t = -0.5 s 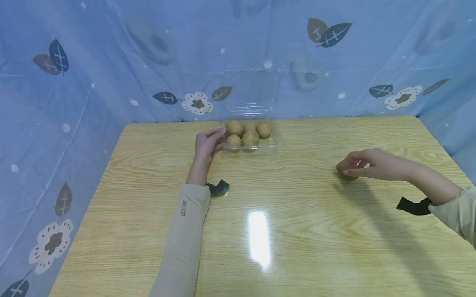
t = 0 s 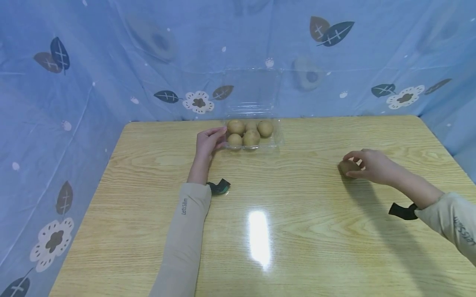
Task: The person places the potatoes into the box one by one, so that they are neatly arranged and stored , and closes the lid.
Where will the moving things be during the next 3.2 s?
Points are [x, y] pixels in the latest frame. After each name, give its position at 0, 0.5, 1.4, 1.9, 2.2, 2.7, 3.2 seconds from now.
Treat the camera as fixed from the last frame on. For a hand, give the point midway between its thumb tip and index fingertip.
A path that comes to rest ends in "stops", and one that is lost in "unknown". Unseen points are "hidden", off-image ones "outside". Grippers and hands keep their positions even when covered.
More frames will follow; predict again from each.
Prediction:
small brown potato: [348, 168] [344, 168] [342, 167] [311, 158] [292, 153] [268, 134] [265, 135]
right hand: [348, 169] [342, 169] [340, 167] [309, 159] [289, 155] [267, 135] [263, 134]

